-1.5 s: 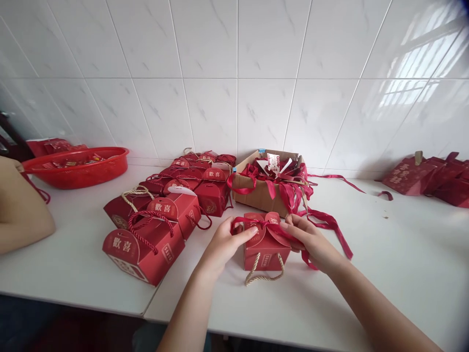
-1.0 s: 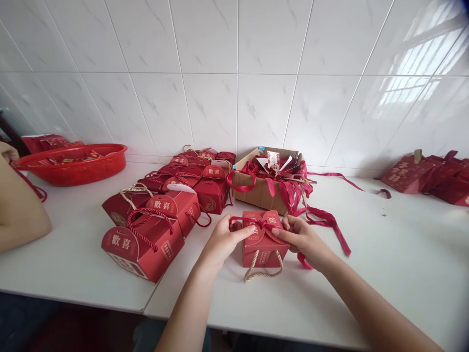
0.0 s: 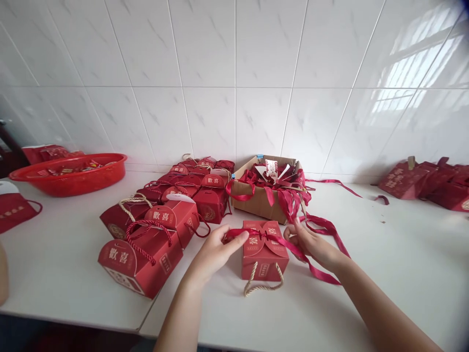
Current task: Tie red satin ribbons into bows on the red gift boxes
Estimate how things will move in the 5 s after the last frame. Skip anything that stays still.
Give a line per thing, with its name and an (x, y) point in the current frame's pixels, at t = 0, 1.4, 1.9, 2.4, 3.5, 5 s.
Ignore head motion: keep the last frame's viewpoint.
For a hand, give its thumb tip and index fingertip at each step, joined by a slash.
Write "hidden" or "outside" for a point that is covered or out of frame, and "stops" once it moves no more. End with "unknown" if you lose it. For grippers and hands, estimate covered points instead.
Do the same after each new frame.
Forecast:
red gift box with gold rope handles: (264, 252) (264, 252) (264, 252) (264, 252) (264, 252) (292, 264)
red satin ribbon: (262, 235) (267, 228) (266, 226) (269, 227) (268, 236) (293, 234)
left hand: (248, 231)/(245, 232) (251, 190)/(254, 188) (254, 166)/(255, 180) (255, 168)/(255, 171) (222, 210)/(211, 230) (288, 259)/(291, 251)
right hand: (293, 222)/(292, 244) (290, 171)/(285, 184) (289, 168)/(277, 172) (297, 163)/(281, 169) (316, 211)/(318, 224) (303, 237)/(293, 236)

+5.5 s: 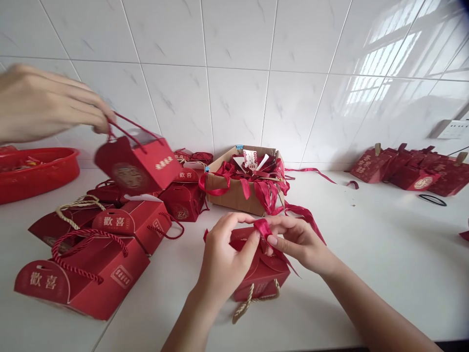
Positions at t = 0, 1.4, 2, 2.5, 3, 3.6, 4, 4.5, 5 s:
red gift box with gold rope handles: (262, 268) (255, 268) (262, 271) (261, 271) (257, 275) (257, 275) (257, 275) (257, 275) (250, 278)
red satin ribbon: (262, 230) (251, 244) (256, 231) (264, 229) (258, 232) (250, 241) (252, 242) stops
left hand: (255, 230)/(255, 226) (242, 246)/(232, 257) (257, 225)/(263, 234) (271, 203)/(270, 209) (252, 236)/(252, 243) (246, 247)/(249, 250) (239, 247)/(252, 250) (244, 240)/(251, 235) (247, 248)/(249, 253)
right hand: (269, 239)/(260, 227) (259, 239)/(258, 247) (263, 246)/(258, 256) (259, 241)/(265, 261) (261, 236)/(262, 243) (255, 246)/(250, 245) (256, 244)/(256, 252) (257, 241)/(257, 262) (259, 241)/(254, 260)

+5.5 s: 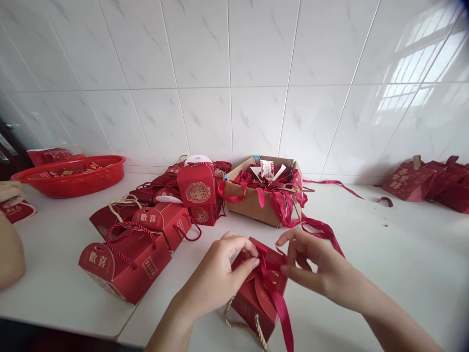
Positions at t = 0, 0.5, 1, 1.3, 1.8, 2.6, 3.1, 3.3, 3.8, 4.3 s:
left hand: (255, 257)/(257, 263) (255, 260)/(257, 265) (249, 255)/(259, 262) (252, 255)/(256, 265) (240, 251)/(245, 255) (256, 252)/(247, 261) (253, 254)/(240, 258) (255, 254)/(243, 260) (260, 253)/(246, 260) (263, 258)/(245, 262)
right hand: (280, 264)/(276, 253) (266, 252)/(268, 250) (278, 263)/(254, 280) (275, 269)/(251, 284) (277, 268)/(252, 280) (280, 269)/(255, 279) (284, 265)/(258, 278) (283, 261)/(266, 263) (277, 250)/(279, 254) (277, 247)/(281, 257)

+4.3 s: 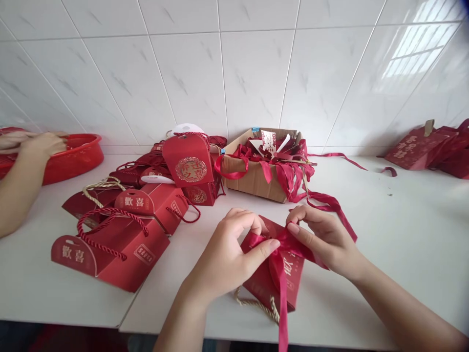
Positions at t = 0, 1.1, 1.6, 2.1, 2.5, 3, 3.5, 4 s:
red gift box with gold rope handles: (275, 269) (274, 261) (273, 259) (274, 261) (275, 260) (279, 266) (279, 267) (280, 261)
red satin ribbon: (281, 245) (278, 237) (284, 232) (286, 232) (285, 231) (286, 239) (285, 236) (282, 238)
left hand: (274, 239)/(253, 246) (275, 224)/(263, 238) (279, 223)/(257, 241) (277, 230)/(249, 238) (276, 227)/(249, 239) (281, 238)/(254, 243) (273, 231)/(252, 244) (275, 244)/(259, 247)
right hand: (290, 225)/(293, 235) (289, 219)/(291, 231) (293, 216)/(295, 226) (296, 212)/(298, 221) (296, 212)/(296, 221) (295, 211)/(296, 220) (297, 210)/(296, 221) (293, 210)/(296, 223)

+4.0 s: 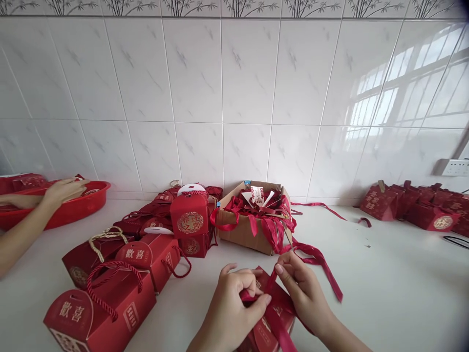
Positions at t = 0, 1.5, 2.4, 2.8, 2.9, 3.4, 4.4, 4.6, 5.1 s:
red gift box with gold rope handles: (267, 318) (253, 329) (250, 331) (253, 330) (252, 332) (257, 338) (301, 221) stops
red satin ribbon: (268, 292) (261, 302) (257, 301) (258, 303) (257, 303) (269, 307) (298, 221) (302, 210) (302, 210)
left hand: (263, 299)/(247, 302) (258, 287)/(248, 300) (252, 286)/(237, 305) (253, 287)/(238, 307) (252, 288)/(238, 308) (264, 290)/(263, 299) (219, 266)/(211, 243) (193, 259)/(185, 241) (181, 259)/(177, 260)
right hand: (276, 264)/(281, 277) (262, 298)/(256, 298) (262, 303)/(258, 307) (263, 306)/(259, 308) (263, 307)/(259, 308) (273, 307)/(269, 311) (307, 200)/(305, 203) (244, 208)/(245, 212) (199, 215)/(201, 214)

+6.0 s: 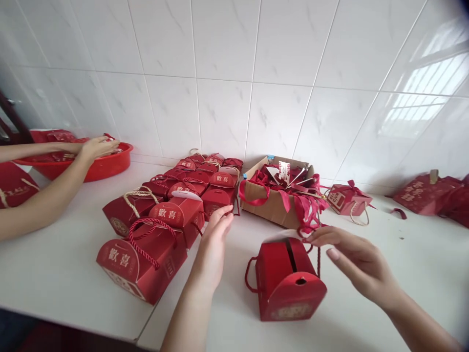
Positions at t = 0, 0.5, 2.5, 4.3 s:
red gift box with red rope handles and gold emblem: (289, 280) (293, 277) (297, 269) (279, 256)
red satin ribbon: (345, 239) (345, 238) outside (358, 226)
left hand: (229, 213)/(233, 207) (279, 251)/(274, 250) (284, 244)/(284, 242) (252, 223)/(244, 231)
right hand: (322, 252)/(312, 251) (342, 227)/(343, 244) outside/(452, 160) (348, 216)/(357, 225)

